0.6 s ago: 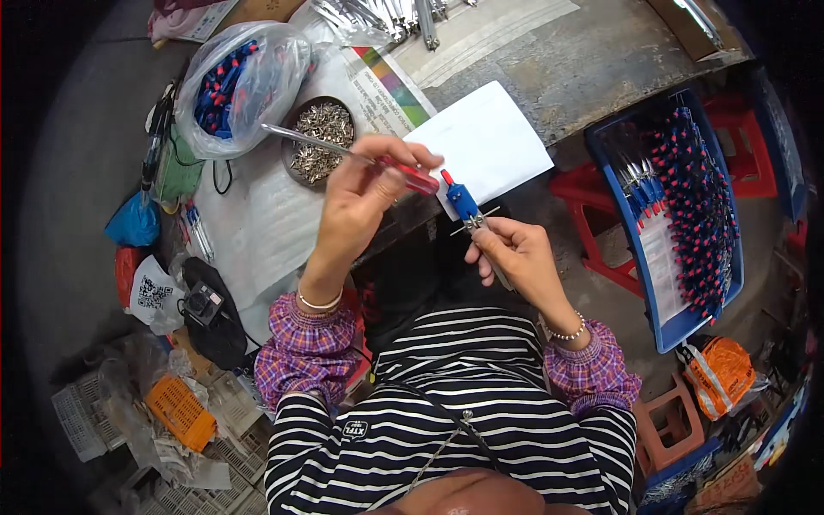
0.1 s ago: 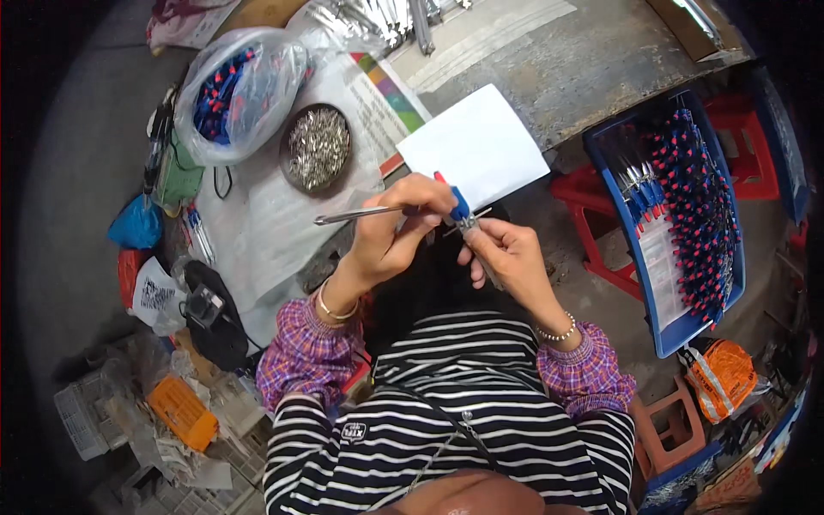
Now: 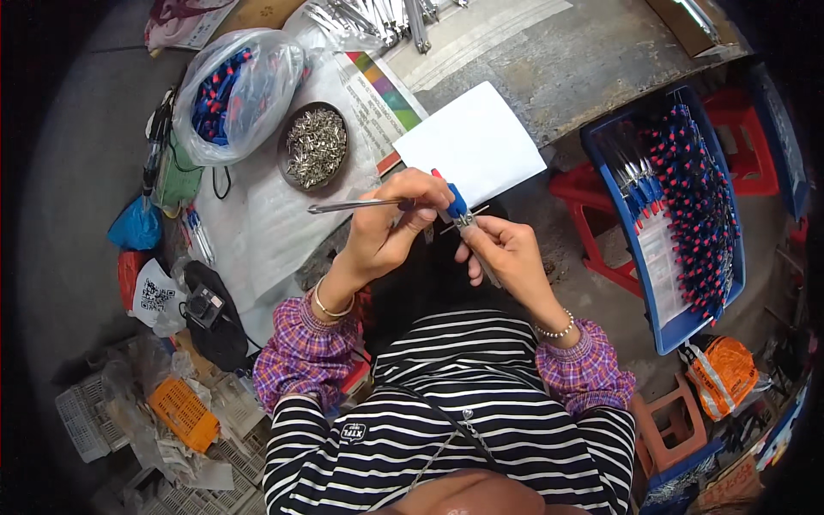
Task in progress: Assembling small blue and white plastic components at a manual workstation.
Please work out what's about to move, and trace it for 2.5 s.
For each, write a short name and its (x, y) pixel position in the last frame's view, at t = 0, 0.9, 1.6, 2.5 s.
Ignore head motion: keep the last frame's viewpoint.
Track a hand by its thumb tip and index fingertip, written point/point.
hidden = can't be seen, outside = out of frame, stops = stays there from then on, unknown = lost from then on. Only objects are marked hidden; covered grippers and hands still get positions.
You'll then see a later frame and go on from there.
red-handled screwdriver: (376, 202) (392, 204) (400, 171) (154, 213)
blue and red component with metal shaft: (463, 220) (466, 227) (446, 251) (186, 239)
left hand: (434, 212)/(434, 200) (440, 207)/(446, 198) (422, 219)/(424, 199) (166, 216)/(168, 217)
right hand: (466, 231)/(457, 239) (467, 233)/(459, 244) (450, 256)/(446, 272) (457, 249)/(453, 242)

